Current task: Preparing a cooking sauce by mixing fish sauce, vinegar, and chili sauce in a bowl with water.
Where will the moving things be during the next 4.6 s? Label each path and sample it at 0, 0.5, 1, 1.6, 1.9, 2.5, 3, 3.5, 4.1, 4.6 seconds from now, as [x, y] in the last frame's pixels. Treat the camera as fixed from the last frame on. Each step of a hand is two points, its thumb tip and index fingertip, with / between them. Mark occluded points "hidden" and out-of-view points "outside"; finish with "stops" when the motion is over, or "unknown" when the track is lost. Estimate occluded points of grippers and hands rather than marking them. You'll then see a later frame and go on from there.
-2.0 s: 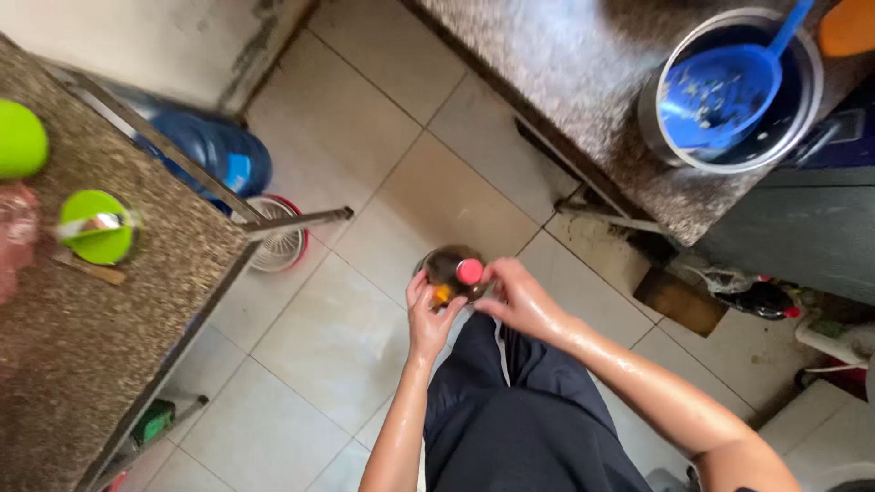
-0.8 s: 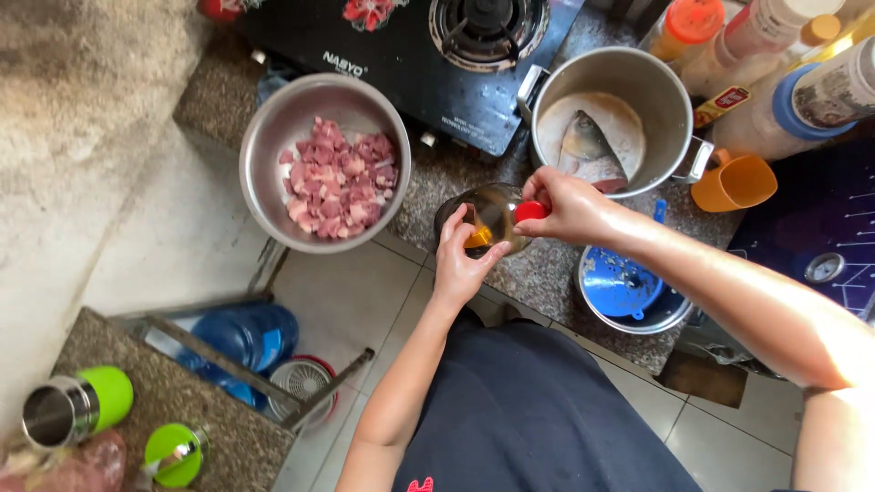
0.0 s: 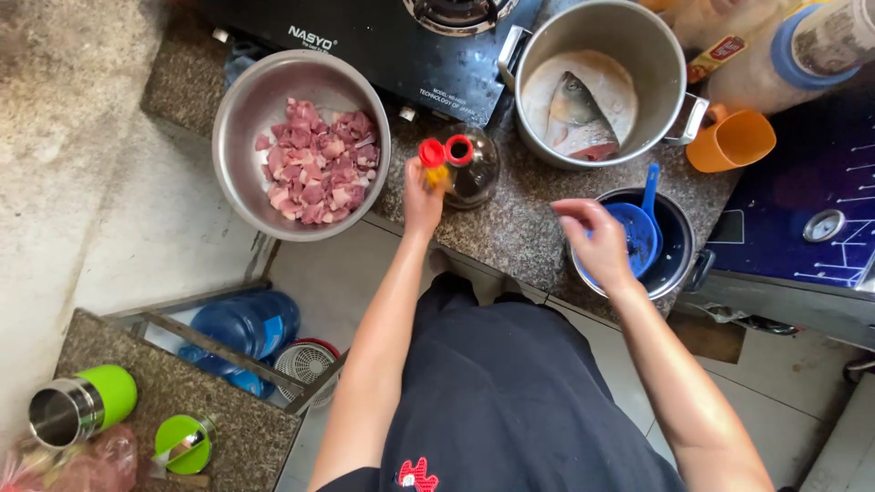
fish sauce bottle with red flip cap: [463, 167] [455, 238] [516, 242] [443, 188] [437, 187] [440, 199] [437, 205] [422, 212] [426, 235] [406, 254]
torn bottle label: hidden [509, 254] [549, 283] [518, 271] [525, 251] [488, 225] [499, 223] [543, 242] [549, 210] [490, 265]
left hand: [451, 186]/[441, 164] [405, 215]/[431, 199] [463, 204]/[476, 190] [397, 180]/[400, 172] [394, 191]/[387, 176] [420, 209]/[392, 193] [398, 208]/[389, 190] [375, 191]/[377, 178] [384, 220]/[387, 198] [350, 221]/[379, 204]
right hand: [566, 219]/[561, 205] [518, 233]/[507, 211] [570, 248]/[570, 238] [551, 294]/[556, 292] [532, 239]/[533, 224] [491, 213]/[491, 203] [505, 209]/[510, 206] [544, 225]/[540, 211] [560, 207]/[565, 205] [482, 255]/[471, 237]

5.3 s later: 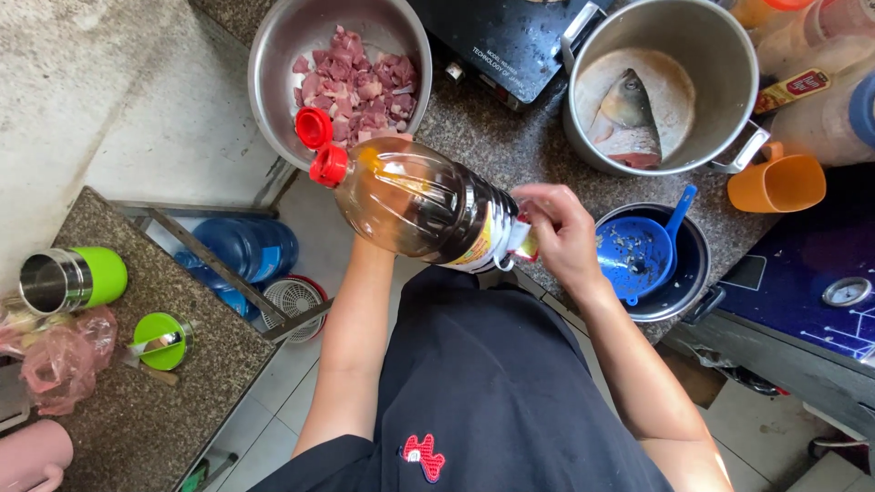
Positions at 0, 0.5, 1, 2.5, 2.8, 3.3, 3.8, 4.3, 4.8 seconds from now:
fish sauce bottle with red flip cap: [424, 205] [427, 198] [449, 197] [436, 161] [424, 187] [428, 188] [446, 188] [370, 142] [156, 424]
torn bottle label: [520, 238] [522, 220] [528, 227] [539, 226] [511, 207] [522, 210] [511, 218] [472, 218] [289, 297]
left hand: [360, 169]/[407, 141] [376, 159]/[413, 139] [412, 158]/[431, 148] [443, 152]/[445, 150] [399, 182]/[412, 177] [403, 182]/[420, 161] [414, 176]/[419, 164] [419, 142]/[407, 138] [290, 303]/[283, 295]
right hand: [528, 208]/[518, 194] [504, 220]/[514, 202] [525, 217]/[528, 221] [548, 212]/[548, 202] [523, 207]/[519, 194] [506, 224]/[518, 189] [509, 218]/[516, 216] [482, 209]/[489, 204] [290, 297]/[274, 281]

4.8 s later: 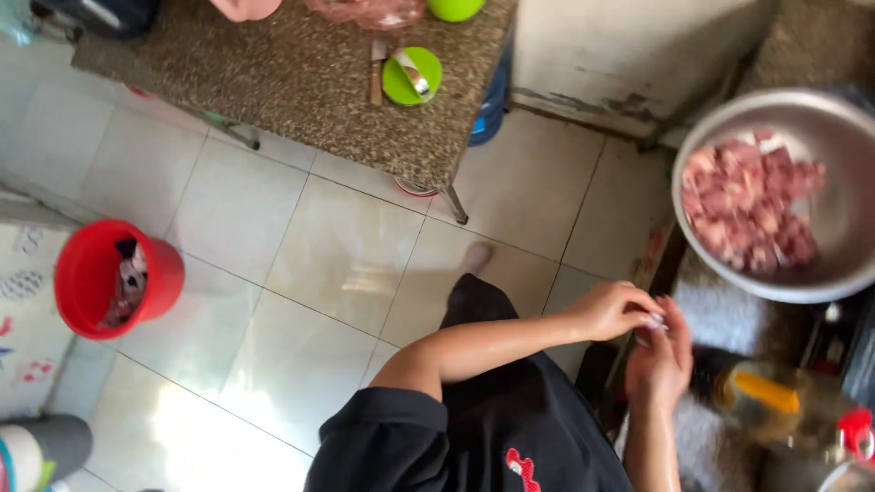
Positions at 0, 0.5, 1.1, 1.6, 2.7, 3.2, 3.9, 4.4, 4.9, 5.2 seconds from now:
torn bottle label: [656, 323] hidden hidden [544, 80] [550, 226] hidden hidden hidden hidden hidden
empty pink plastic bag: [366, 12] [366, 12] [423, 50] [464, 29] [542, 229] [615, 224] [660, 206] stops
left hand: [650, 324]/[657, 314] [440, 96]/[433, 82] [401, 56]/[402, 41] [472, 70]/[502, 7] [502, 228]/[524, 199] [534, 231]/[553, 217] [528, 320]/[543, 322] outside outside outside
right hand: [660, 325]/[673, 303] [569, 199]/[561, 192] [611, 180]/[609, 178] [536, 86]/[554, 66] [595, 240]/[614, 223] [613, 269]/[638, 258] outside outside outside outside

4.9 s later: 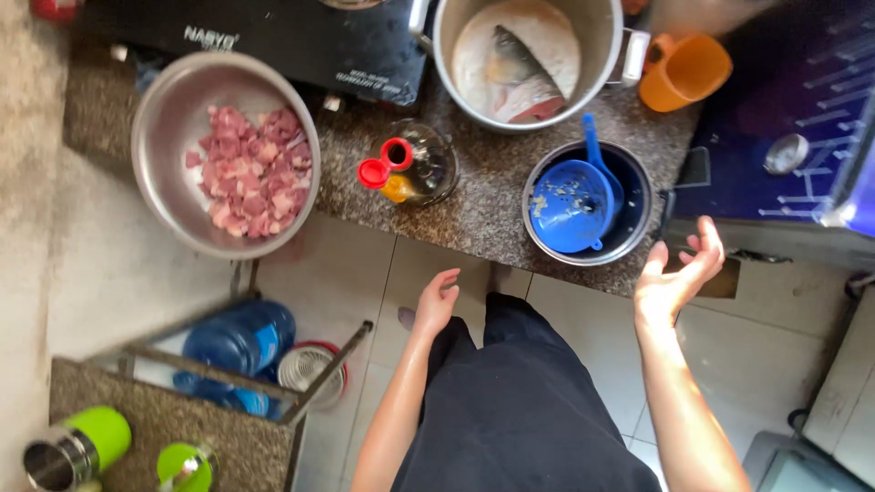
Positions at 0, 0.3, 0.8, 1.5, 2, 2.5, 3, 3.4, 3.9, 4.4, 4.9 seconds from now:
blue funnel: [571, 206] [582, 191] [593, 163] [587, 175] [307, 107] [209, 140] [209, 140] [209, 140] hidden hidden hidden
small dark metal pot: [589, 202] [589, 202] [568, 179] [550, 192] [459, 172] stops
blue plastic ladle: [593, 145] [593, 145] [593, 145] [593, 145] [593, 145] [593, 145] [503, 142] [417, 133] hidden hidden hidden
clear plastic seasoning jar: hidden hidden hidden hidden hidden hidden hidden hidden hidden [501, 100] [472, 118]
red-orange jar lid: hidden hidden hidden hidden hidden hidden hidden hidden hidden [494, 112] [457, 133]
left hand: [456, 290]/[456, 271] [433, 238]/[410, 213] [522, 212]/[502, 175] [502, 215]/[500, 173] [471, 203]/[461, 186] [425, 213]/[410, 204] [407, 185]/[389, 172] [463, 297]/[459, 286] [458, 306]/[441, 307] [397, 267]/[386, 264] [374, 229]/[364, 221]
right hand: [658, 241]/[709, 220] [610, 232]/[597, 207] [623, 190]/[630, 185] [615, 182]/[615, 180] [397, 144]/[383, 135] [393, 131]/[371, 95] [485, 74]/[492, 62] [449, 266]/[435, 259] [466, 146]/[469, 124] [466, 122]/[474, 99] [474, 121]/[486, 105]

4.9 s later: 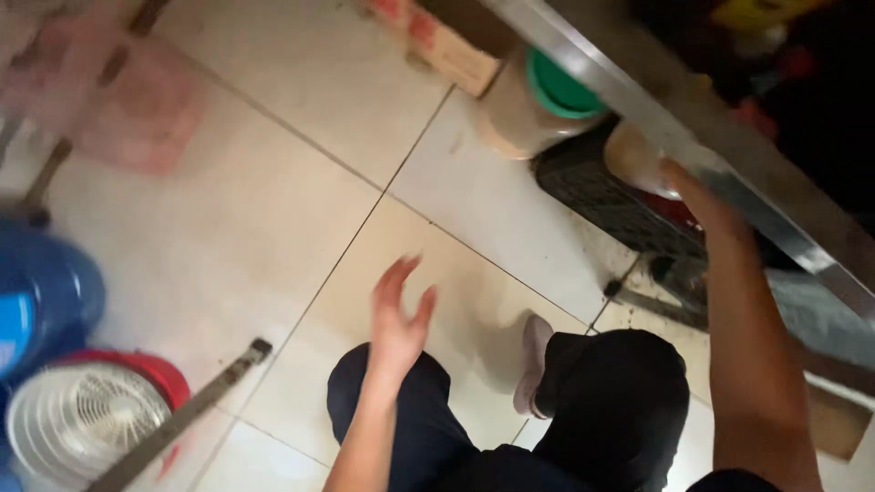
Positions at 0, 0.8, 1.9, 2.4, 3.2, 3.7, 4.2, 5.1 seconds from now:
clear plastic seasoning jar: [645, 157] [488, 249] [489, 206] [452, 235] [488, 175] [482, 177] [439, 240] outside
red-orange jar lid: [616, 168] [537, 208] [538, 144] [493, 184] [538, 106] [524, 106] [461, 177] outside
red chili sauce bottle: hidden hidden hidden hidden hidden hidden [734, 217] outside
left hand: [432, 291]/[415, 259] [430, 245]/[473, 216] [432, 222]/[462, 192] [401, 263]/[424, 221] [437, 201]/[462, 160] [432, 201]/[454, 160] [379, 268]/[410, 223] outside
right hand: [659, 171]/[680, 153] [716, 216]/[724, 213] [769, 402]/[795, 397] unknown

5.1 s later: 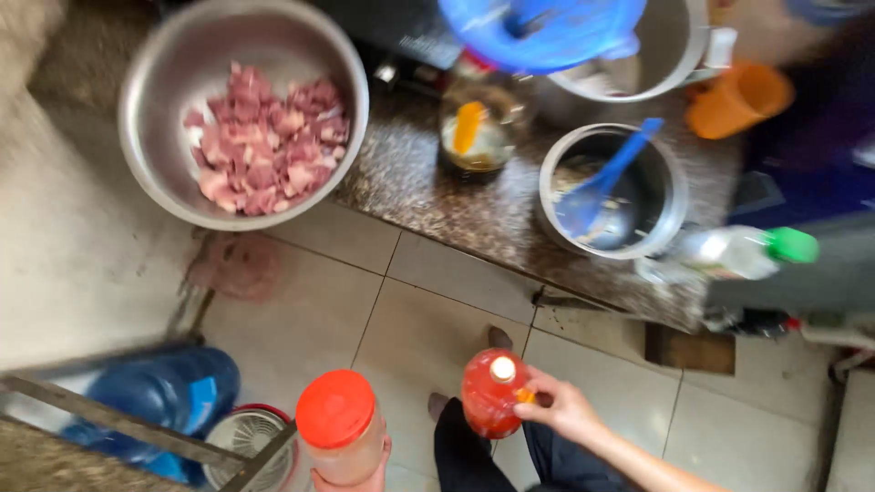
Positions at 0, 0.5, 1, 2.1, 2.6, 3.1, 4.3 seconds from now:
clear plastic seasoning jar: [344, 444] [402, 396] [486, 312] [516, 377] [547, 367] [525, 344] [443, 303]
red-orange jar lid: [335, 407] [433, 369] [559, 305] [641, 351] [574, 327] stops
red chili sauce bottle: [495, 392] outside outside outside stops
metal spoon: hidden hidden hidden [505, 356] hidden hidden [567, 291]
left hand: [326, 429]/[354, 385] [344, 405]/[381, 346] [416, 315]/[465, 289] [430, 295]/[457, 316] [451, 312]/[499, 305] [443, 315]/[476, 307] [357, 311]/[405, 290]
right hand: [520, 407]/[521, 396] outside outside [637, 285]/[577, 260] [561, 391]/[559, 363] [582, 341]/[577, 332] [621, 297]/[616, 279]

